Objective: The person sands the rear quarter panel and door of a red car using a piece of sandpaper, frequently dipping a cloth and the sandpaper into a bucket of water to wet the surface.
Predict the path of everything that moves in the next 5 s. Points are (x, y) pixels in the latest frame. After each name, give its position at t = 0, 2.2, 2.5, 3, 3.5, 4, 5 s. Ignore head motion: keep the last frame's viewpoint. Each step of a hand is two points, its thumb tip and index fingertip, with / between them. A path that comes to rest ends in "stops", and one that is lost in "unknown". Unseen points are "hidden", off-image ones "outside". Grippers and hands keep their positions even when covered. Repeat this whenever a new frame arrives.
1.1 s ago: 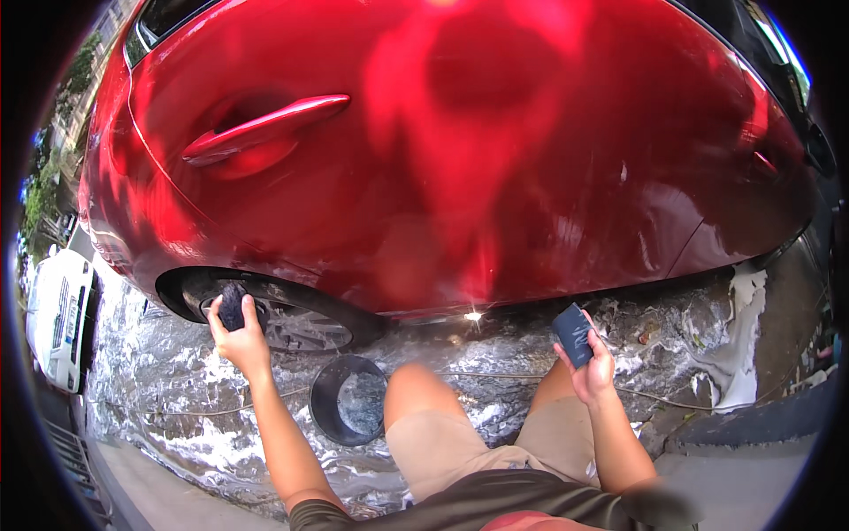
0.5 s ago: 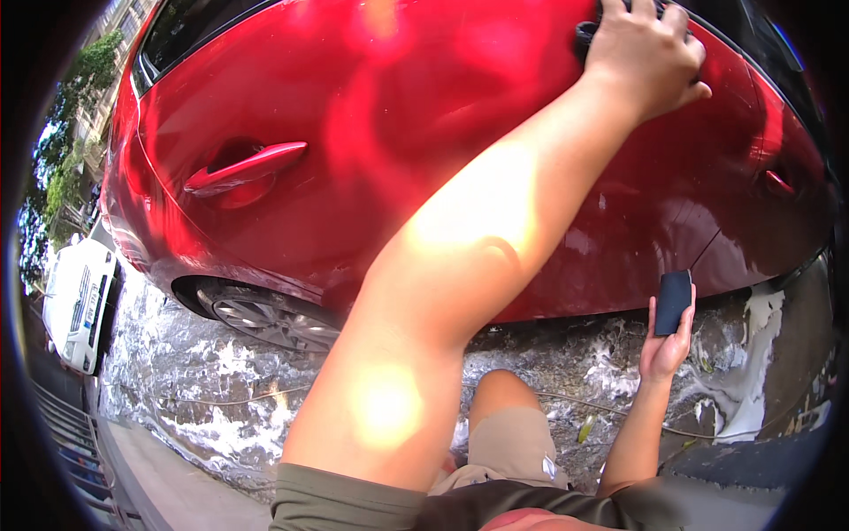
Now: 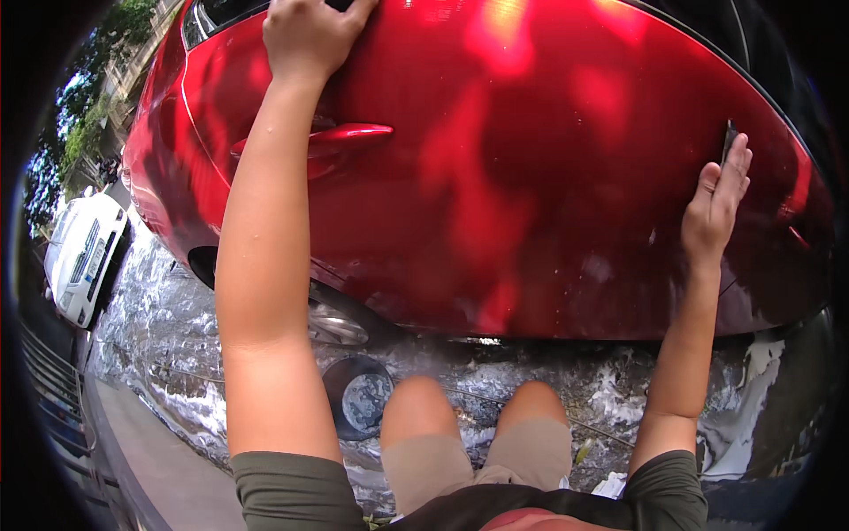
black sandpaper with yellow backing: (728, 143) (472, 147) (638, 111) (550, 106) (485, 126) (584, 83) (431, 103)
right hand: (713, 168)/(742, 139) (440, 191)/(436, 131) (608, 128)/(652, 90) (513, 143)/(545, 87) (550, 111)/(589, 62) (531, 95)/(586, 48) (402, 155)/(420, 89)

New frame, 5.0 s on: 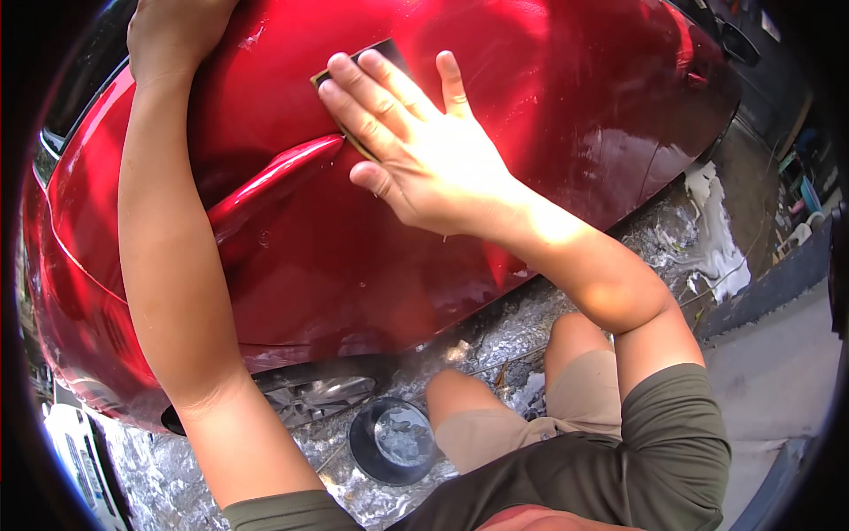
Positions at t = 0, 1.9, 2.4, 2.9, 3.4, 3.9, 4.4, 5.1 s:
dark knitted cloth: hidden hidden hidden hidden outside outside outside (140, 36)
black sandpaper with yellow backing: (363, 90) (415, 87) (473, 53) (486, 78) (450, 67) (570, 35) (592, 55) (565, 35)
right hand: (354, 165)/(340, 81) (402, 160)/(384, 81) (471, 111)/(454, 41) (509, 89)/(545, 35) (422, 143)/(428, 62) (548, 67)/(570, 26) (567, 76)/(592, 41) (538, 68)/(564, 24)

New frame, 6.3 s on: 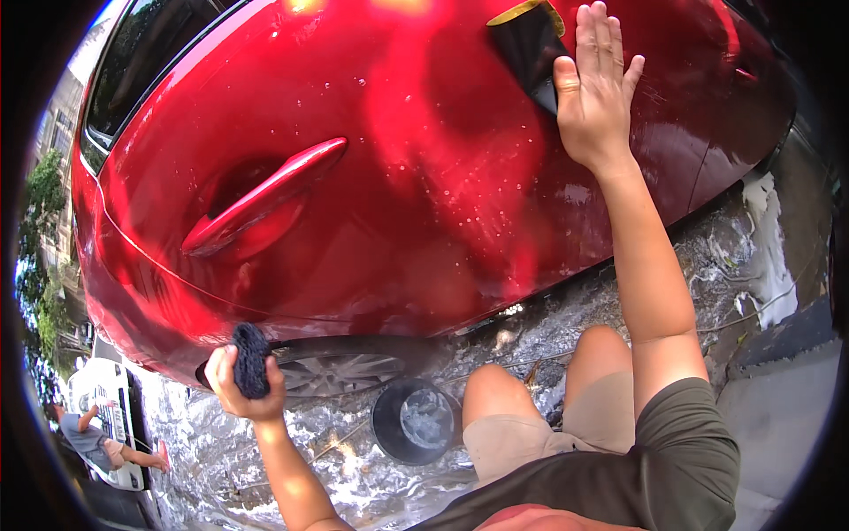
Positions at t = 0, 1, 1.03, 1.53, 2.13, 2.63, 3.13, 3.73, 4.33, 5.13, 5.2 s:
black sandpaper with yellow backing: (531, 50) (452, 104) (450, 103) (362, 78) (370, 76) (438, 103) (387, 78) (526, 40) (516, 42) (375, 104) (399, 75)
left hand: (266, 354)/(235, 347) (309, 170)/(262, 180) (325, 157)/(271, 173) (350, 161)/(278, 182) (351, 161)/(280, 179) (344, 163)/(276, 179) (347, 165)/(276, 180) (332, 168)/(271, 173) (439, 206)/(410, 127) (338, 200)/(261, 163) (335, 201)/(261, 168)
right hand: (536, 76)/(556, 17) (444, 161)/(398, 118) (464, 169)/(420, 126) (412, 152)/(349, 113) (411, 155)/(360, 106) (456, 181)/(417, 127) (423, 169)/(373, 114) (508, 99)/(508, 29) (470, 91)/(487, 25) (391, 126)/(401, 47) (416, 107)/(427, 31)

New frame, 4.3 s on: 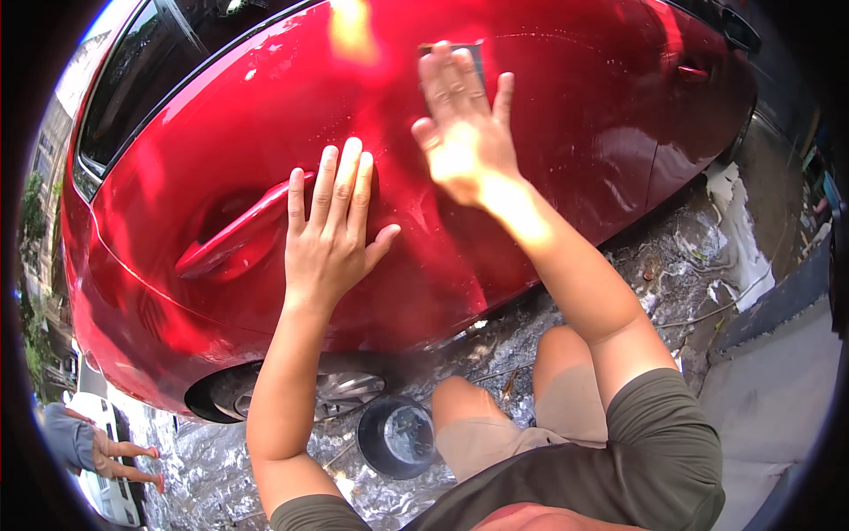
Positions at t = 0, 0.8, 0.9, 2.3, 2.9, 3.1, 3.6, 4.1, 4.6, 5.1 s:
black sandpaper with yellow backing: (454, 73) (332, 141) (351, 114) (359, 143) (383, 156) (475, 52) (422, 130) (408, 76) (498, 10) (284, 59)
left hand: (395, 228)/(364, 159) (305, 227)/(238, 197) (303, 228)/(238, 201) (315, 212)/(255, 191) (362, 299)/(309, 270) (356, 307)/(287, 302) (357, 322)/(289, 322) (252, 223)/(217, 218) (282, 203)/(239, 212) (280, 207)/(240, 214)
right hand: (415, 122)/(428, 61) (347, 160)/(352, 89) (367, 142)/(374, 72) (371, 215)/(338, 157) (388, 224)/(378, 139) (434, 102)/(485, 26) (377, 227)/(402, 129) (381, 164)/(398, 68) (458, 41)/outside (302, 133)/(280, 54)

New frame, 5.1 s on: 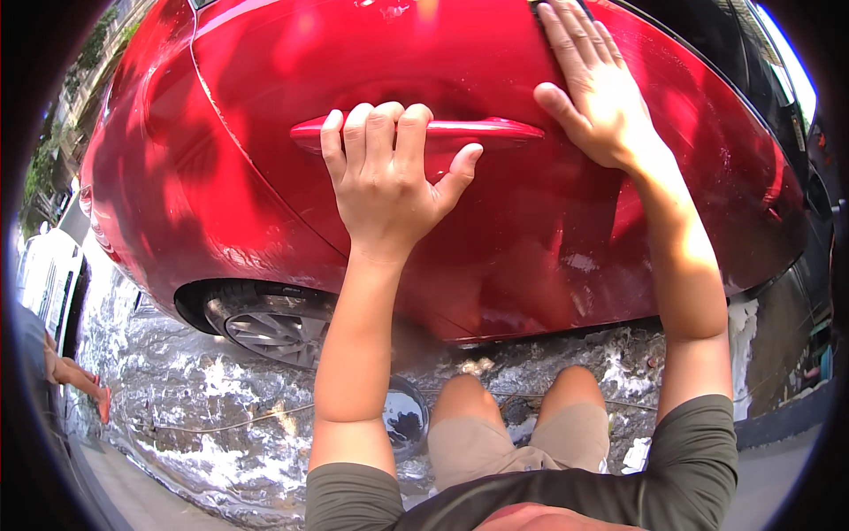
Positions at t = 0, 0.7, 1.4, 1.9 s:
black sandpaper with yellow backing: (557, 20) (650, 119) (646, 71) (740, 122)
left hand: (472, 143)/(420, 120) (493, 134)/(433, 112) (454, 147)/(401, 121) (457, 147)/(401, 122)
right hand: (530, 91)/(548, 12) (641, 225)/(636, 127) (625, 148)/(637, 69) (720, 114)/(744, 114)

